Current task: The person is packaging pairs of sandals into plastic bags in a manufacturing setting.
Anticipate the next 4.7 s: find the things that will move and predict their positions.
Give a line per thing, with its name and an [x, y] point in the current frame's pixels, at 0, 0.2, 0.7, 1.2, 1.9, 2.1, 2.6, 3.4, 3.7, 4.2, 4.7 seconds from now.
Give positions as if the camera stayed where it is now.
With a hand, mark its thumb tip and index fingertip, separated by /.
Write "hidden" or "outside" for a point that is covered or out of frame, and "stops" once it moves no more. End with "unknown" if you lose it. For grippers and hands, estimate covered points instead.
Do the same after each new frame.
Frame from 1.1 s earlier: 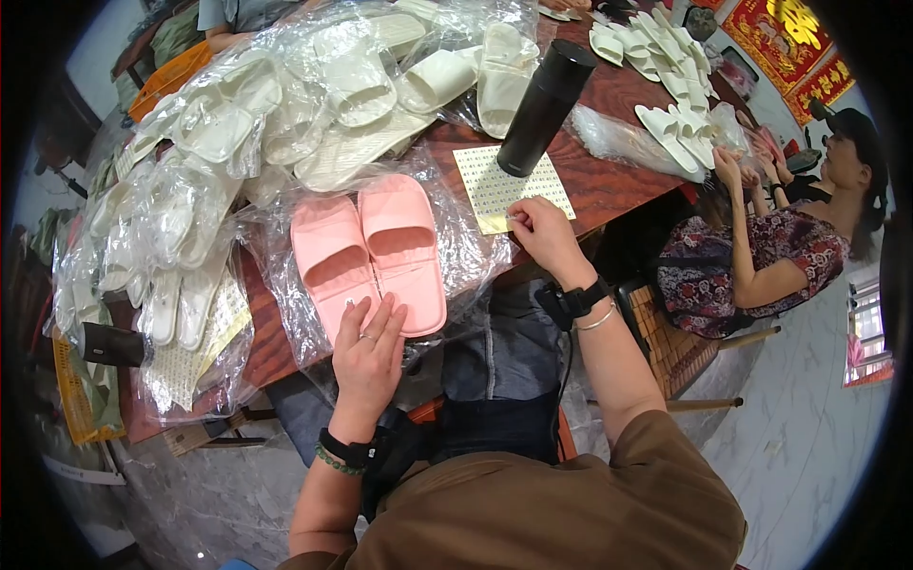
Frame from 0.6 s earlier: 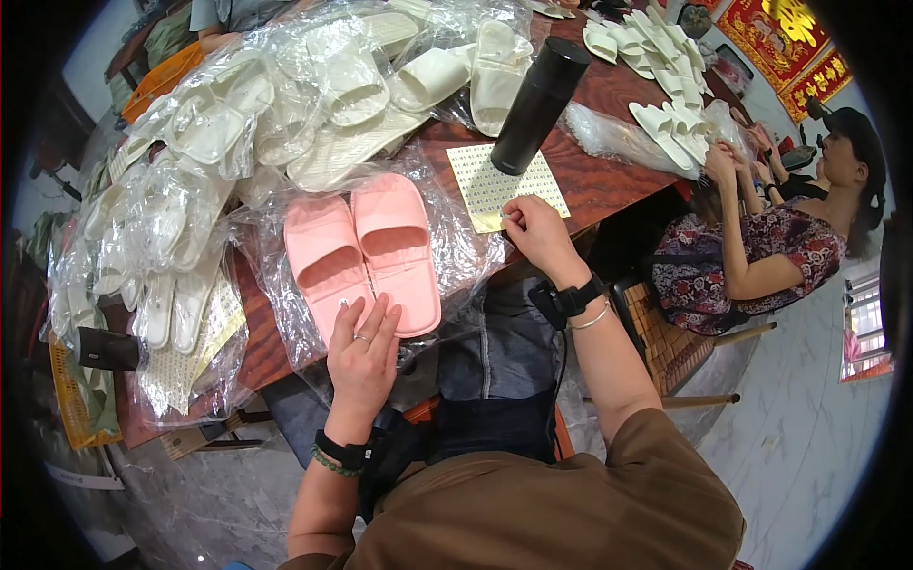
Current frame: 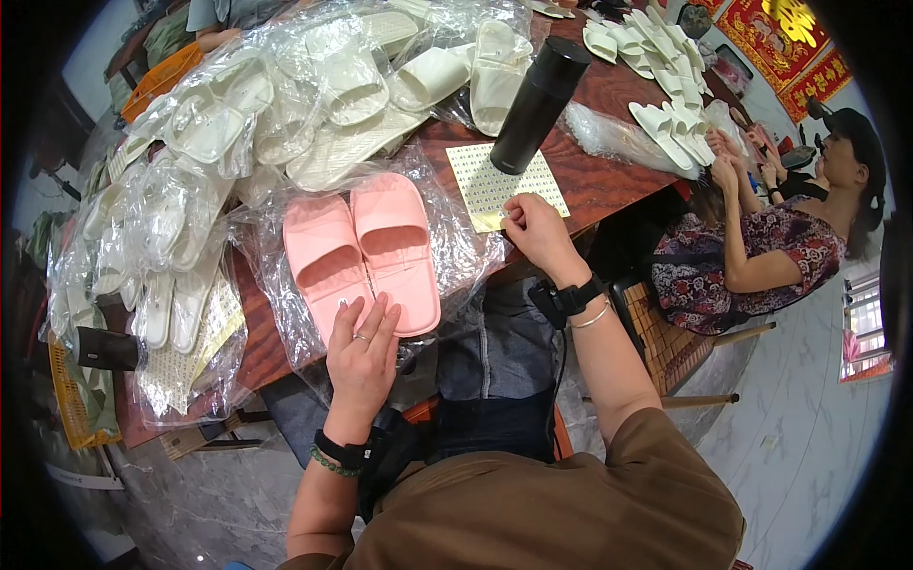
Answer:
small round size sticker: hidden hidden hidden hidden hidden hidden hidden [504, 214] [504, 214] [475, 249] [409, 284]
right hand: [508, 220]/[511, 213] [506, 220]/[510, 215] [507, 220]/[510, 214] [507, 220]/[511, 213] [506, 223]/[509, 214] [505, 224]/[510, 213] [505, 225]/[508, 213] [507, 214]/[512, 214] [507, 215]/[512, 214] [476, 248]/[477, 250] [416, 282]/[422, 281]

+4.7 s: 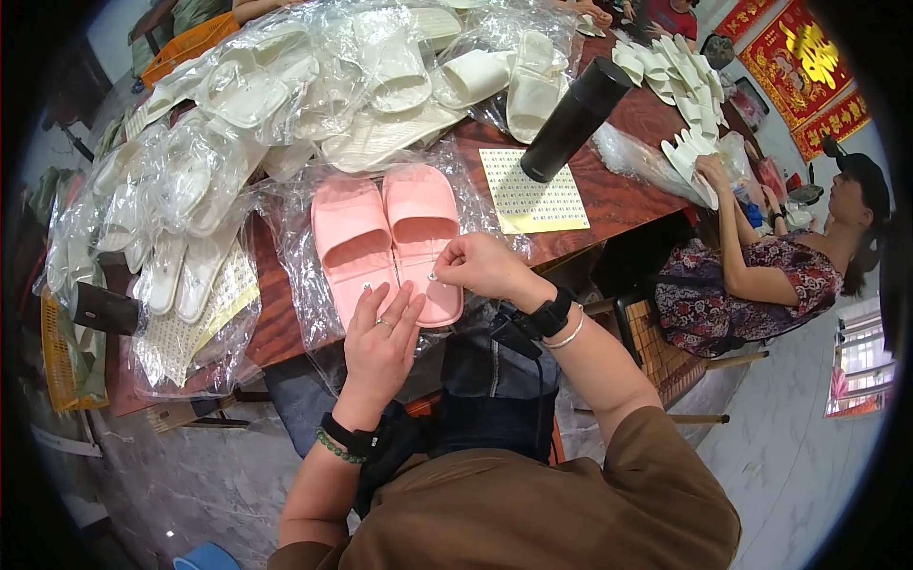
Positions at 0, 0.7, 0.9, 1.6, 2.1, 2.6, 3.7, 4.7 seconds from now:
pair of pink sandals: [389, 245] [389, 245] [389, 245] [389, 245] [389, 245] [396, 250] [405, 249] [462, 276]
left hand: [411, 327]/[420, 297] [412, 326]/[421, 296] [413, 325]/[422, 295] [413, 325]/[421, 296] [418, 337]/[417, 312] [402, 330]/[384, 296] [385, 311]/[372, 278] [388, 307]/[358, 264]
right hand: [439, 275]/[445, 275] [439, 272]/[447, 270] [437, 270]/[447, 266] [436, 260]/[448, 255] [458, 290]/[481, 304] [438, 312]/[430, 323] [417, 316]/[422, 282] [495, 340]/[481, 299]

